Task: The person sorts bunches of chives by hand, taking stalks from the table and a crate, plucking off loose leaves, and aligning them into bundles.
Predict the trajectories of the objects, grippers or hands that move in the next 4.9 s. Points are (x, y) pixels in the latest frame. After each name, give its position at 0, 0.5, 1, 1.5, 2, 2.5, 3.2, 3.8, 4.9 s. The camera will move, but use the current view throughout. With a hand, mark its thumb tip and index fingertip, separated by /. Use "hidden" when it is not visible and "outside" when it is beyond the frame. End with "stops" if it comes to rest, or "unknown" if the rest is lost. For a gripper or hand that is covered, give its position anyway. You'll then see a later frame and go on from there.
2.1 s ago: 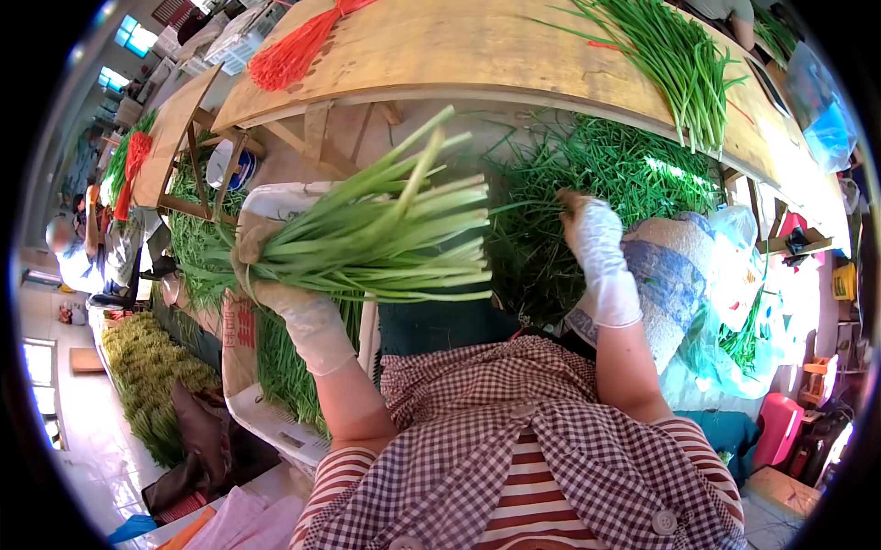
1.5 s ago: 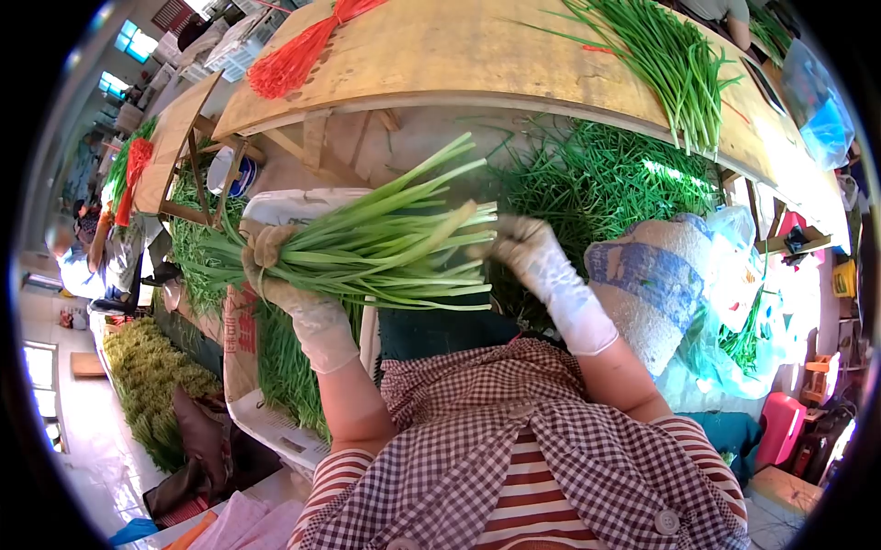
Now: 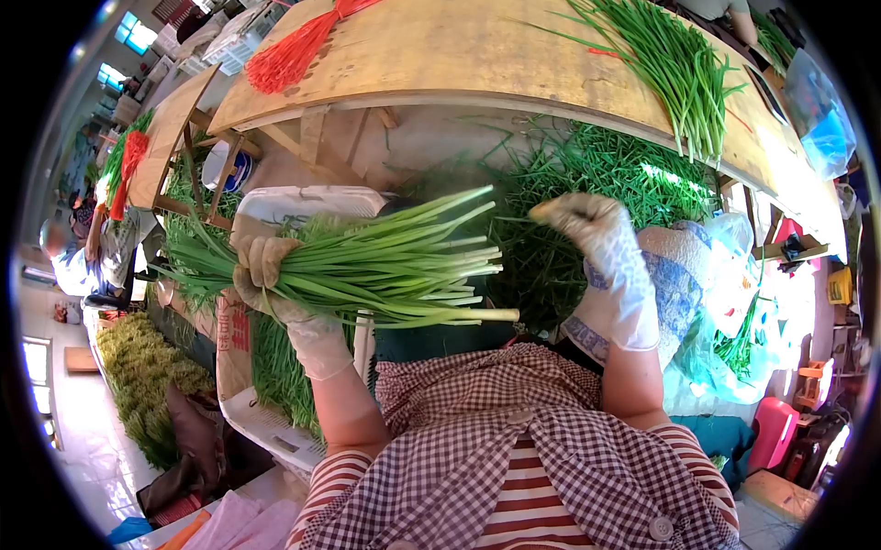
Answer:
bunch of green chives: (347, 268) (343, 272) (344, 271) (346, 269) (342, 271) (342, 273) (344, 278) (342, 274) (350, 298)
left hand: (240, 265)/(246, 270) (243, 273)/(249, 278) (252, 269)/(258, 269) (241, 275)/(246, 280) (252, 276)/(256, 281) (233, 291)/(239, 292) (234, 293)/(244, 292) (222, 289)/(237, 293) (233, 274)/(243, 296)
right hand: (545, 219)/(543, 210) (470, 248)/(466, 242) (508, 210)/(492, 214) (472, 267)/(464, 252) (462, 264)/(455, 247) (495, 263)/(498, 255) (453, 284)/(450, 262) (512, 239)/(517, 225) (459, 296)/(453, 296)

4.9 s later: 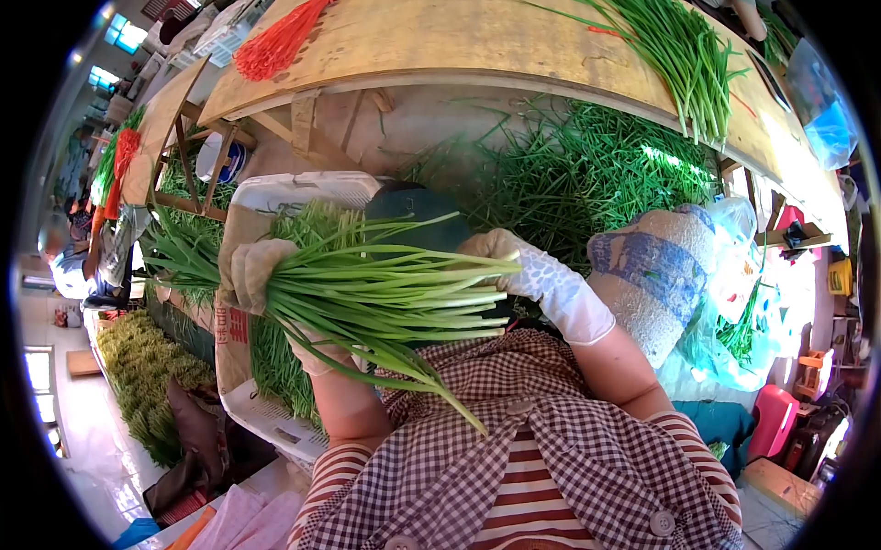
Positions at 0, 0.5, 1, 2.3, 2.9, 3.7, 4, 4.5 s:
bunch of green chives: (344, 286) (345, 278) (357, 245) (363, 219) (370, 205) (354, 273) (352, 264) (627, 249)
left hand: (222, 267)/(233, 290) (221, 279)/(235, 280) (261, 199)/(267, 208) (325, 175)/(329, 181) (315, 172)/(321, 174) (297, 266)/(304, 270) (295, 250)/(302, 254) (281, 166)/(283, 162)
right hand: (457, 282)/(452, 281) (462, 247)/(457, 242) (531, 218)/(534, 142) (440, 317)/(438, 282) (456, 270)/(464, 241) (453, 250)/(430, 210) (463, 245)/(449, 227) (703, 245)/(681, 205)

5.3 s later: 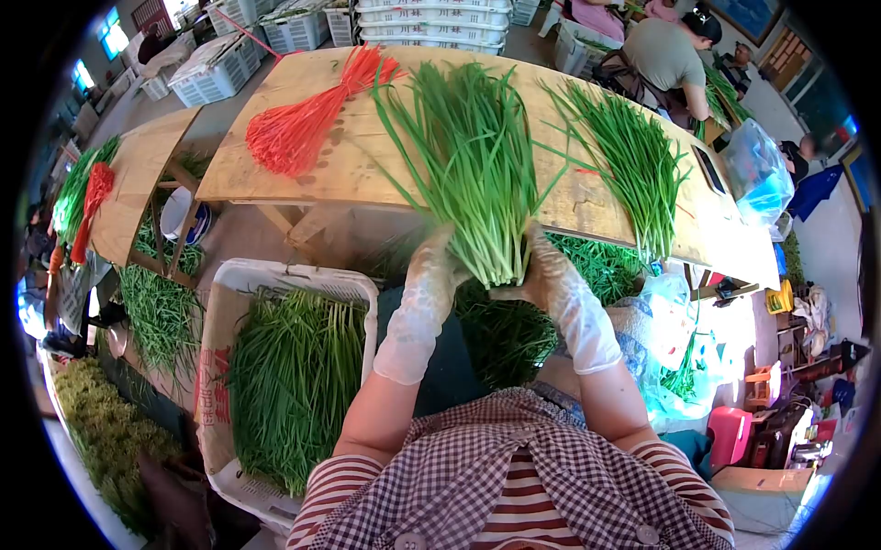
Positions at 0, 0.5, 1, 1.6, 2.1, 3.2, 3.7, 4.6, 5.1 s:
bunch of green chives: (475, 165) (493, 160) (502, 163) (501, 163) (507, 158) (513, 155) (512, 174) (534, 165) (522, 174)
left hand: (448, 220)/(459, 217) (477, 236)/(491, 226) (514, 236)/(507, 228) (507, 237)/(503, 230) (504, 227)/(505, 225) (531, 217)/(533, 216) (535, 247)/(542, 238) (568, 219)/(577, 209) (558, 227)/(557, 219)
right hand: (526, 216)/(499, 230) (569, 225)/(581, 211) (522, 258)/(518, 263) (523, 292)/(520, 292) (555, 323)/(551, 315) (545, 229)/(561, 208) (527, 224)/(532, 222) (609, 225)/(606, 213) (572, 251)/(578, 246)

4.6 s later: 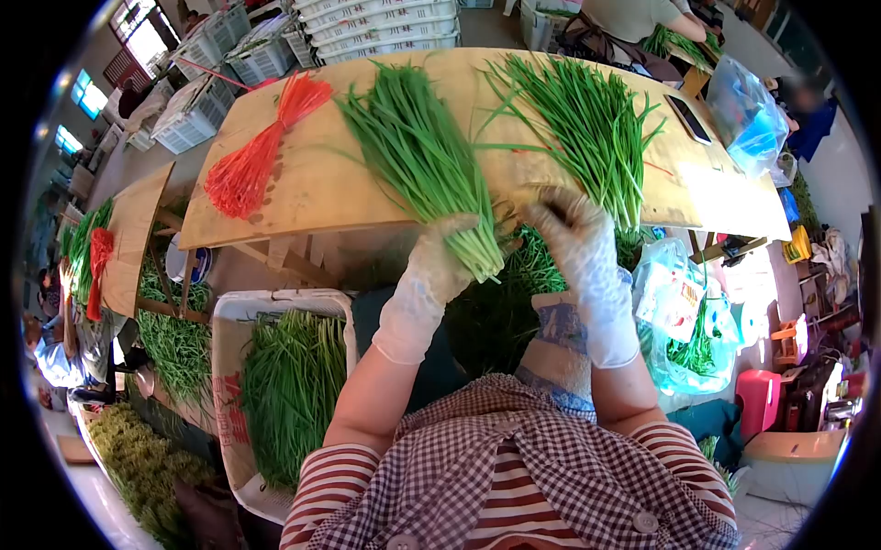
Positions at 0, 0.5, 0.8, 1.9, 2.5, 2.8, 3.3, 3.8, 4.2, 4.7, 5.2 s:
bunch of green chives: (429, 162) (428, 173) (430, 176) (424, 178) (447, 197) (491, 147) (643, 129) (632, 125) (628, 129) (652, 153) hidden
left hand: (475, 212)/(495, 196) (477, 220)/(481, 210) (478, 223)/(485, 218) (473, 217)/(490, 205) (501, 298)/(507, 277) (547, 355)/(552, 283) (572, 248)/(565, 217) (675, 175)/(676, 159) (663, 181)/(652, 172) (626, 139)/(631, 125) (383, 388)/(378, 375)
right hand: (525, 208)/(527, 194) (498, 243)/(509, 235) (509, 238)/(518, 231) (592, 260)/(570, 208) (456, 278)/(476, 239) (518, 212)/(529, 177) (635, 161)/(639, 152) (667, 174)/(662, 175) (662, 164)/(663, 166) (681, 163)/(678, 154) (638, 186)/(650, 178)

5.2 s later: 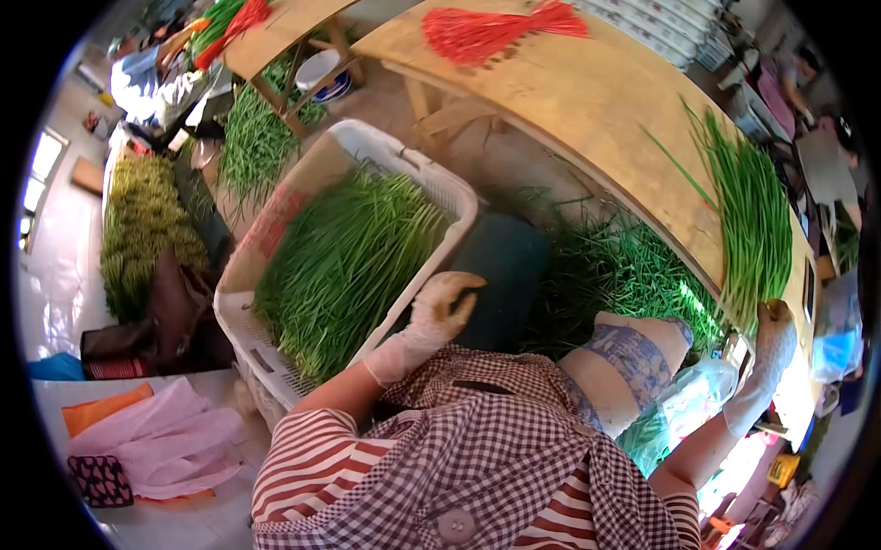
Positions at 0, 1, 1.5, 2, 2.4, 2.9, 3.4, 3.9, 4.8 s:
bunch of green chives: hidden (397, 264) (377, 252) (389, 257) (394, 255) (382, 251) (387, 260) (367, 254) (348, 300)
left hand: (471, 298)/(479, 283) (385, 240)/(373, 218) (370, 207)/(347, 172) (370, 251)/(353, 215) (386, 268)/(380, 235) (388, 219)/(389, 218) (396, 214)/(388, 211) (362, 206)/(382, 205) (351, 348)/(350, 337)
right hand: (767, 300)/(774, 303) (415, 208)/(425, 212) (399, 198)/(398, 202) (411, 207)/(419, 205) (401, 204)/(427, 210) (393, 213)/(404, 203) (405, 216)/(412, 209) (367, 228)/(382, 212) (363, 275)/(370, 243)

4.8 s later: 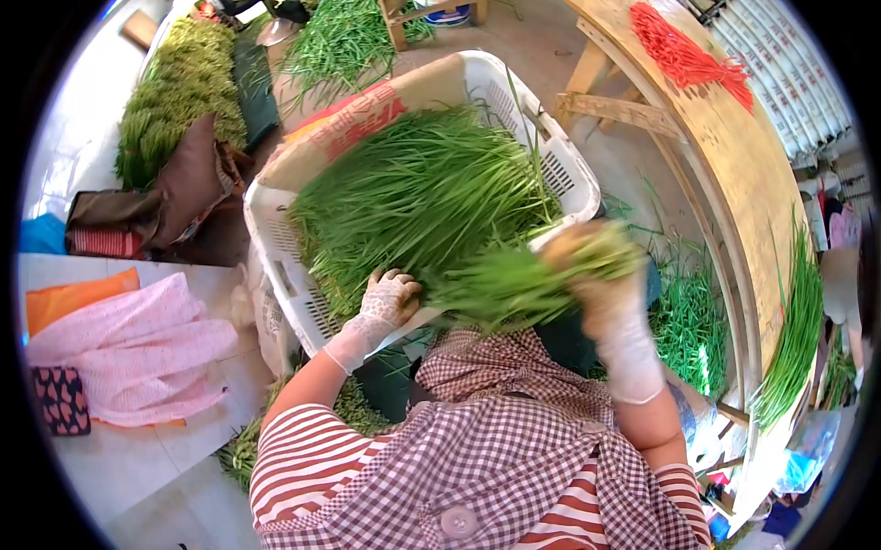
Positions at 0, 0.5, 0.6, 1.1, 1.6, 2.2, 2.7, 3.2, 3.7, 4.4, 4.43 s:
bunch of green chives: (523, 282) hidden (813, 229) (778, 319) hidden hidden (848, 251) (777, 336) (769, 385) (744, 302) (747, 295)
left hand: (414, 304)/(416, 290) (558, 234)/(581, 205) (635, 270)/(661, 241) (760, 282)/(773, 311) unknown

